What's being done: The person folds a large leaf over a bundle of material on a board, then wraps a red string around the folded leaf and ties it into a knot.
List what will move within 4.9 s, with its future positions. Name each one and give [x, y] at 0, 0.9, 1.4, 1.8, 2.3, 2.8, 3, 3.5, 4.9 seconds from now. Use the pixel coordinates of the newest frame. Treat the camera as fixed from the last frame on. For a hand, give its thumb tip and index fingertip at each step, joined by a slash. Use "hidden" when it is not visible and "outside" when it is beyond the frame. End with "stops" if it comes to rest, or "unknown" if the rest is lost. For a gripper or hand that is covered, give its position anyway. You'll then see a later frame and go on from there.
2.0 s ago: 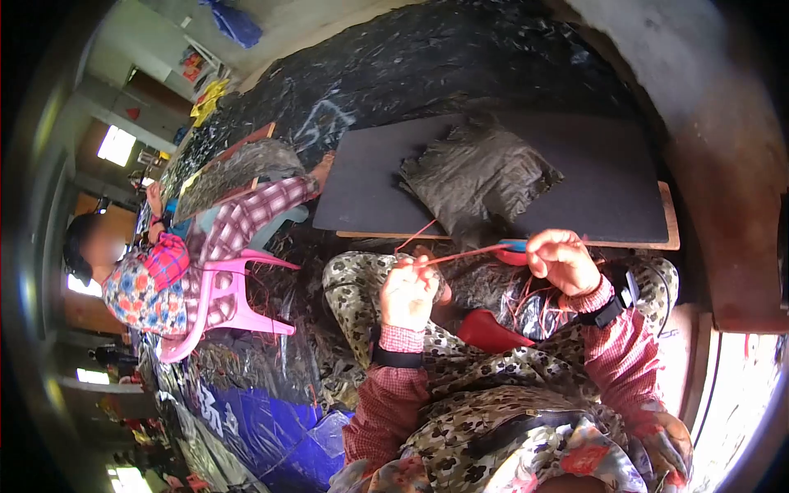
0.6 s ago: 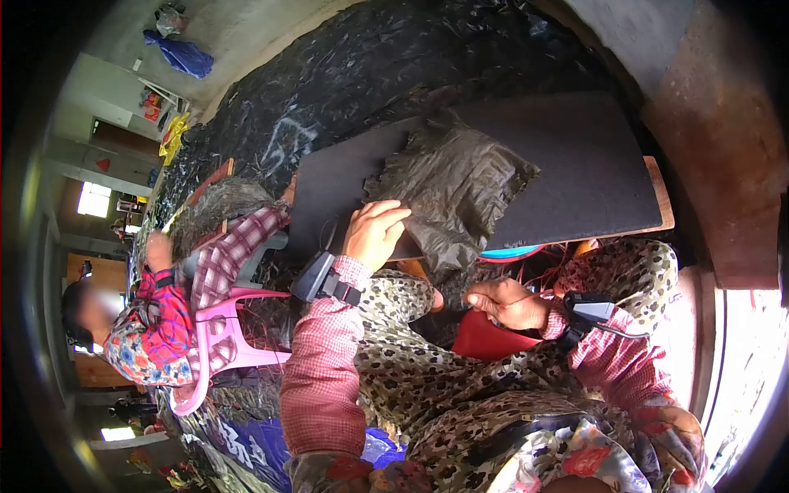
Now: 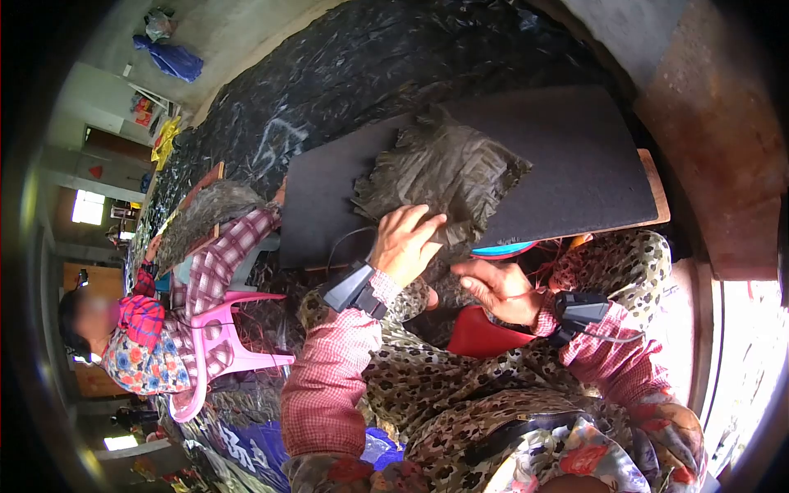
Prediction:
dark green folded leaf bundle: [441, 181] [442, 183] [453, 181] [463, 182] [453, 191] [453, 191] [453, 191] [452, 188] [449, 177]
red string: [523, 293] [487, 291] [533, 265] [532, 267] [549, 257] [481, 264] [477, 262] [485, 258] [465, 235]
left hand: [431, 243]/[441, 217] [379, 230]/[385, 206] [446, 265]/[445, 253] [452, 187]/[444, 153] [519, 288]/[517, 241] [437, 278]/[437, 271] [423, 276]/[421, 268] [451, 259]/[445, 229] [451, 241]/[451, 229]
right hand: [462, 286]/[456, 270] [469, 260]/[470, 252] [510, 236]/[511, 213] [502, 248]/[507, 227] [550, 209]/[530, 240] [529, 229]/[513, 249] [523, 234]/[508, 253] [524, 236]/[509, 255] [511, 208]/[512, 170]

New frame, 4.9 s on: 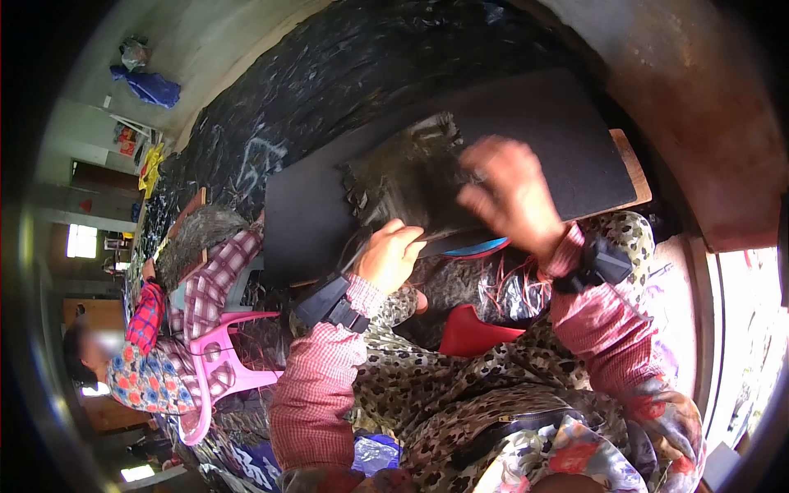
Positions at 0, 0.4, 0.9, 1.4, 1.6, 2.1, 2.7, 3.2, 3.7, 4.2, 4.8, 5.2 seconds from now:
dark green folded leaf bundle: [409, 180] [421, 179] [418, 178] [416, 188] [420, 182] [427, 167] [439, 175] [434, 173] [403, 164] [407, 172] [419, 173] [433, 182]
red string: [434, 235] [411, 247] [427, 251] [343, 217] [349, 218] [507, 166] [372, 205] [507, 167] [464, 183] [460, 186] [497, 154] [498, 162]
left hand: [420, 242]/[419, 231] [389, 284]/[386, 268] [374, 273]/[379, 281] [315, 175]/[299, 163] [330, 192]/[314, 169] [437, 215]/[435, 205] [444, 234]/[450, 210] [430, 221]/[433, 196] [389, 181]/[397, 168] [397, 194]/[402, 179] [413, 215]/[417, 196] [441, 253]/[456, 234]
right hand: [473, 203]/[469, 164] [437, 229]/[431, 215] [438, 216]/[433, 203] [439, 252]/[428, 227] [460, 218]/[458, 200] [523, 163]/[522, 156] [513, 191]/[511, 174] [528, 176]/[529, 163] [517, 169]/[515, 159] [489, 158]/[487, 150] [517, 158]/[515, 149] [514, 161]/[515, 150]

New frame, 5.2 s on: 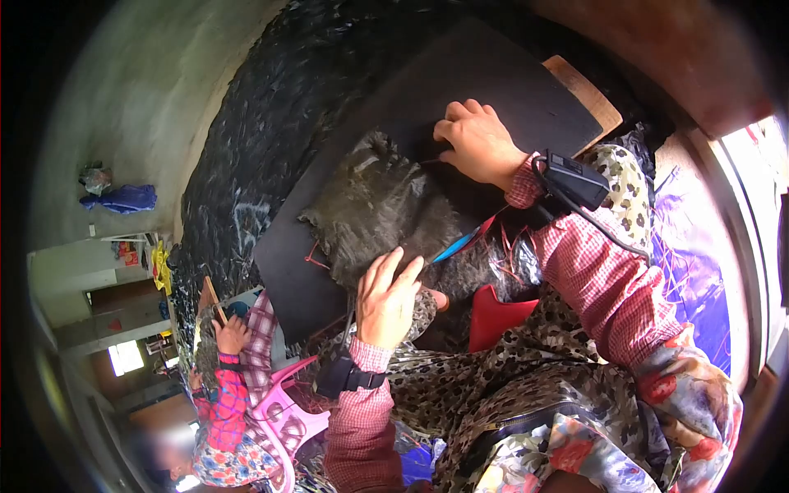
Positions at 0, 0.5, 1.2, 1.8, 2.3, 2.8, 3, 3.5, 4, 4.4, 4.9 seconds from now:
dark green folded leaf bundle: [376, 210] [389, 226] stops
red string: [429, 161] [313, 271] [313, 292] [299, 260] [293, 276] [319, 222] [316, 232] [300, 212] [289, 272] [297, 236] [292, 221]
left hand: [406, 281]/[411, 258] [306, 292]/[305, 286] [287, 254]/[288, 251] [273, 240]/[271, 239] [268, 265]/[267, 264] [324, 238]/[325, 233] [335, 239]/[334, 234] [300, 233]/[303, 228] [269, 253]/[272, 251] [297, 249]/[292, 247] [307, 259]/[302, 242]
right hand: [446, 152]/[443, 140] [442, 162]/[445, 153] [433, 134]/[422, 127] [429, 140]/[418, 133] [406, 134]/[398, 126] [322, 211]/[319, 205] [308, 225]/[305, 214] [349, 202]/[349, 195] [311, 151]/[316, 146] [309, 250]/[310, 241] [300, 250]/[306, 256]

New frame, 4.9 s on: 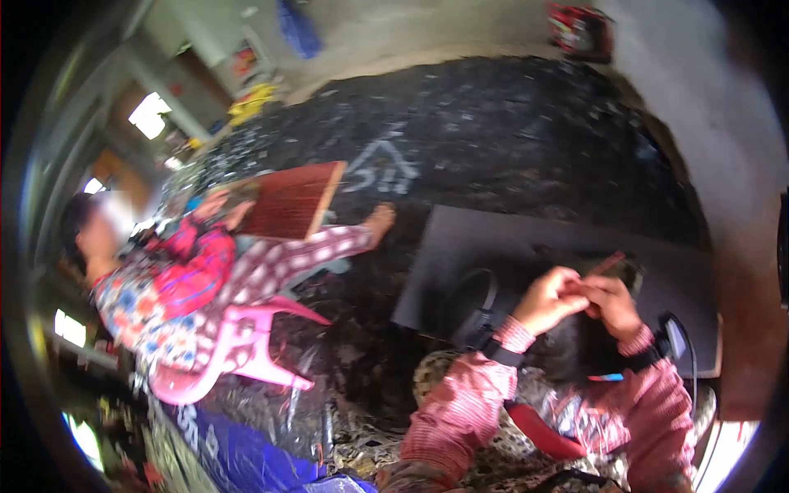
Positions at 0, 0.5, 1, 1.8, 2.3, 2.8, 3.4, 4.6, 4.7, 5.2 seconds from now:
red string: [604, 266] [566, 298] [563, 292] [580, 283] [591, 286] [575, 279] [573, 291] [679, 304] [684, 302] [624, 302]
left hand: [582, 299]/[583, 282] [561, 299]/[561, 298] [557, 295]/[557, 293] [570, 285]/[569, 283] [583, 300]/[582, 294] [569, 311]/[569, 302] [568, 294]/[567, 296] [556, 279]/[558, 279] [555, 280]/[557, 280] [568, 286]/[570, 280]
right hand: [583, 288]/[573, 293] [568, 307]/[566, 306] [570, 300]/[568, 294] [590, 280]/[585, 275] [574, 305]/[568, 310] [581, 294]/[570, 299] [578, 295]/[581, 291] [717, 280]/[712, 274] [729, 278]/[724, 270] [566, 297]/[564, 297]

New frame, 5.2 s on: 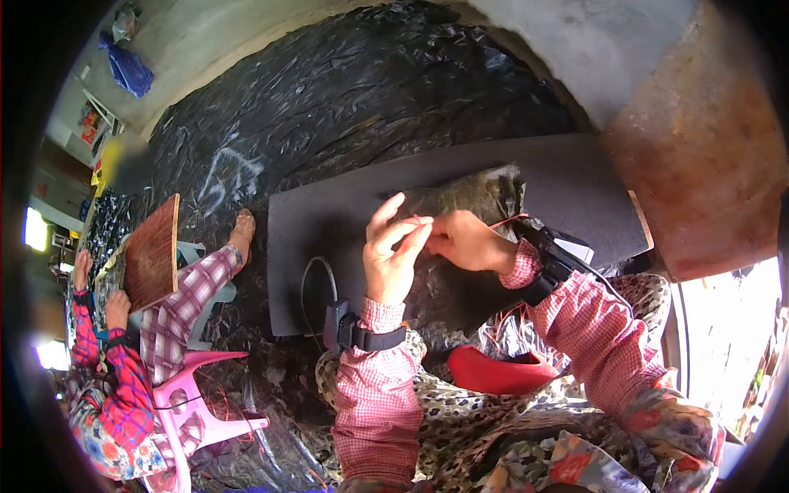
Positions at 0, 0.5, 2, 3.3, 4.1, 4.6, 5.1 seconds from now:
red string: [503, 222] [443, 213] [426, 238] [417, 187] [435, 240] [417, 244] [425, 241]
left hand: [424, 231]/[423, 223] [430, 236]/[428, 228] [416, 239]/[417, 238] [441, 218]/[444, 219] [415, 237]/[418, 240] [401, 231]/[399, 227] [416, 245]/[419, 240]
right hand: [429, 242]/[428, 242] [432, 247]/[432, 251] [436, 247]/[447, 237] [443, 222]/[439, 218] [434, 236]/[433, 239] [424, 240]/[424, 242] [427, 242]/[426, 244]

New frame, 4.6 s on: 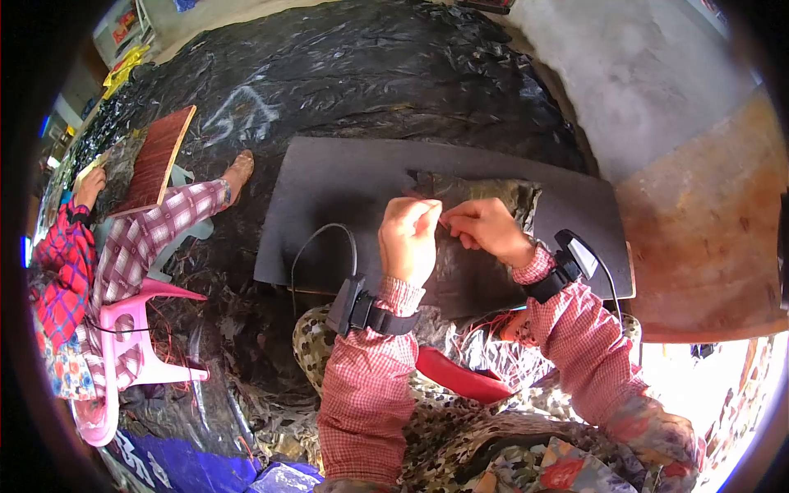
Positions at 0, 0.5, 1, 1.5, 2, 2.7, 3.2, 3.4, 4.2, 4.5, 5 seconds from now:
red string: [441, 224] [448, 224] [456, 228] [459, 226] [453, 227] [456, 228] [481, 232] stops
left hand: [435, 205]/[432, 202] [440, 225]/[442, 222] [447, 236]/[449, 230] [453, 235]/[456, 228] [449, 232]/[447, 228] [448, 230]/[452, 227] [295, 321]/[289, 300] [343, 456]/[340, 450] [259, 397]/[256, 392] [115, 174]/[112, 173] [245, 161]/[243, 154]
right hand: [451, 222]/[447, 225] [454, 225]/[449, 227] [463, 229]/[456, 223] [466, 225]/[460, 222] [460, 233]/[458, 224] [465, 229]/[475, 224] [564, 272]/[571, 241] [587, 285]/[586, 262] [572, 335]/[569, 324] [573, 350]/[575, 338] [591, 324]/[590, 315]

